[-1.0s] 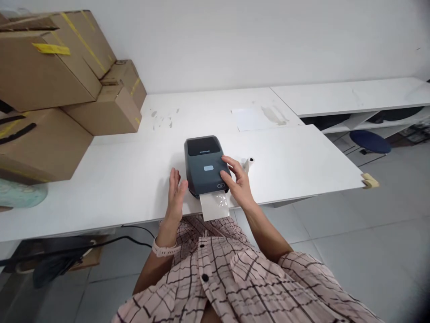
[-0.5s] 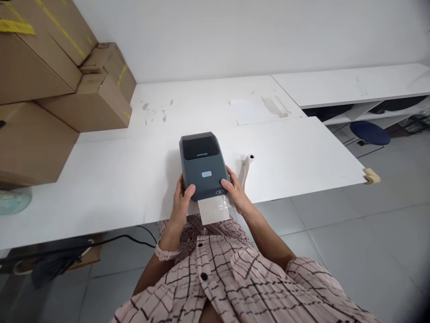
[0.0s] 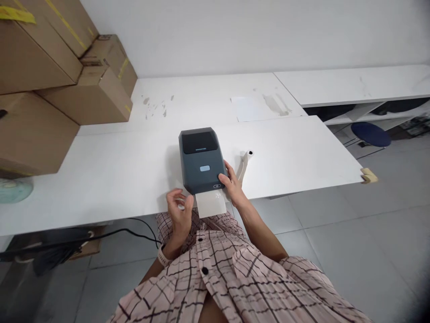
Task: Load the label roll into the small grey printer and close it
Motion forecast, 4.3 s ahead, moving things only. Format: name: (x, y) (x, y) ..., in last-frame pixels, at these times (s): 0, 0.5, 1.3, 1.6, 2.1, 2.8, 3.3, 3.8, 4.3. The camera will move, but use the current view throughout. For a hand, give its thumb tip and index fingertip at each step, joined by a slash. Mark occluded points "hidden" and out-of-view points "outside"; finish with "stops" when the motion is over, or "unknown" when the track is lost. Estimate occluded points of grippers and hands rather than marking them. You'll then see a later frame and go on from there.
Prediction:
small grey label printer: (202, 161) (203, 164) (203, 165) (202, 164) (203, 163) (198, 143) (200, 137) (200, 141) (199, 140)
large white label roll: (200, 155) (200, 155) (200, 155) (200, 155) (200, 155) (200, 155) (197, 156) (230, 132) (231, 139)
left hand: (191, 192)/(183, 188) (208, 202)/(201, 211) (195, 188)/(181, 171) (185, 186)/(179, 170) (178, 188)/(178, 171) (186, 162)/(179, 150) (185, 164)/(184, 152) stops
right hand: (219, 172)/(222, 159) (217, 178)/(213, 162) (206, 191)/(209, 171) (221, 183)/(230, 162) (234, 174)/(229, 163) (200, 107)/(215, 71) (197, 164)/(183, 141) (229, 141)/(223, 109) (250, 149)/(247, 128)

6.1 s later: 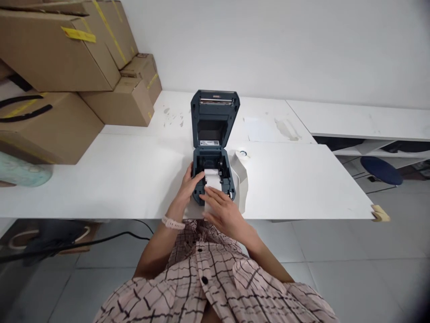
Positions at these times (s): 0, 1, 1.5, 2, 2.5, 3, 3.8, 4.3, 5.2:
small grey label printer: hidden (214, 173) (215, 172) (214, 174) (214, 173) (217, 169) (215, 151) stops
large white label roll: (241, 158) (241, 158) (241, 158) (241, 158) (241, 158) (241, 158) (241, 158) (241, 158) (231, 149)
small white paper roll: (212, 175) hidden hidden hidden hidden hidden (210, 174) (263, 173) (258, 176)
right hand: (205, 217)/(197, 201) (224, 183)/(236, 166) (224, 186)/(232, 170) (224, 185)/(236, 167) (216, 178)/(233, 155) (237, 186)/(242, 161) (207, 178)/(203, 177) (262, 176)/(262, 169) (224, 155)/(222, 143)

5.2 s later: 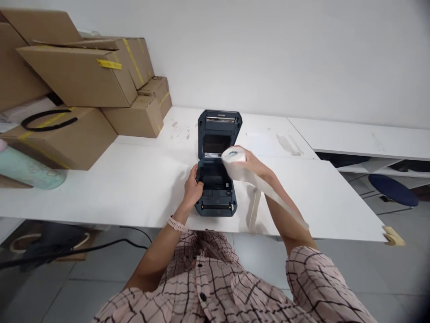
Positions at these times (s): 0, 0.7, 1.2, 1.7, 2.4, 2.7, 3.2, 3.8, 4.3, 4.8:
small grey label printer: (218, 164) (217, 162) (217, 162) (217, 162) (217, 161) (218, 177) (216, 184) (215, 186) stops
large white label roll: (234, 161) (215, 178) stops
left hand: (202, 184)/(197, 164) (204, 181)/(199, 166) (210, 193)/(199, 178) (207, 193)/(198, 176) (209, 199)/(198, 183) (195, 205)/(191, 190) (209, 195)/(201, 178) (209, 222)/(201, 215) (214, 237)/(207, 246) (198, 200)/(196, 187)
right hand: (227, 166)/(225, 155) (212, 216)/(208, 200) (213, 210)/(211, 201) (208, 213)/(206, 201) (253, 111)/(238, 108) (249, 161)/(233, 154) (228, 198)/(234, 181) (229, 197)/(235, 182) (223, 206)/(222, 191) (238, 199)/(241, 187)

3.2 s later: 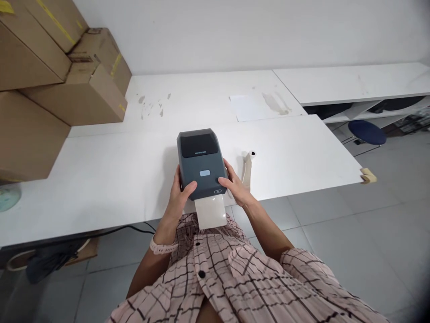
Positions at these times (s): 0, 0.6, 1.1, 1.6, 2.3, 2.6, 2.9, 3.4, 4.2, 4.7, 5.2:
small grey label printer: (202, 164) (201, 167) (202, 171) (202, 170) (202, 165) (197, 147) (199, 141) (199, 140) (198, 143) (199, 141) (198, 139)
large white label roll: (199, 159) (199, 159) (199, 159) (199, 159) (199, 159) (199, 159) (197, 159) (197, 160) (233, 145) stops
small white paper roll: (251, 157) (251, 157) (251, 157) (251, 157) (251, 157) (251, 157) (251, 157) (251, 157) (251, 157) (233, 156) (197, 167)
left hand: (195, 179)/(183, 162) (201, 206)/(193, 199) (208, 220)/(204, 228) (184, 189)/(180, 173) (173, 187)/(175, 167) (178, 155)/(171, 143) (185, 168)/(182, 158) stops
right hand: (217, 177)/(221, 157) (218, 177)/(223, 157) (212, 188)/(207, 174) (227, 178)/(228, 163) (234, 175)/(228, 159) (218, 119)/(228, 89) (191, 145)/(186, 133) (198, 169)/(183, 147) (245, 150)/(245, 130) (230, 165)/(220, 153) (199, 172)/(191, 168)

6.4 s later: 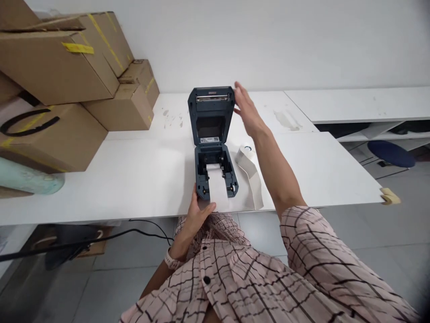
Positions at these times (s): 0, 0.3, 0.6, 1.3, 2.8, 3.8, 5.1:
small grey label printer: (213, 146) (216, 158) (216, 168) (216, 168) (214, 149) (212, 148) (215, 146)
large white label roll: (246, 153) (246, 153) (246, 153) (246, 153) (246, 153) (246, 153) (212, 160)
small white paper roll: (213, 170) (213, 170) (213, 170) (213, 170) (213, 170) (292, 155) (264, 161)
left hand: (214, 201)/(198, 182) (196, 192)/(193, 180) (206, 177)/(191, 165) (211, 203)/(211, 218) (207, 167)/(197, 153) (200, 169)/(196, 152) (200, 171)/(194, 151)
right hand: (235, 88)/(230, 82) (240, 121)/(230, 113) (227, 175)/(235, 157) (229, 177)/(234, 161) (230, 137)/(230, 121) (287, 161)/(288, 151) (211, 170)/(205, 155)

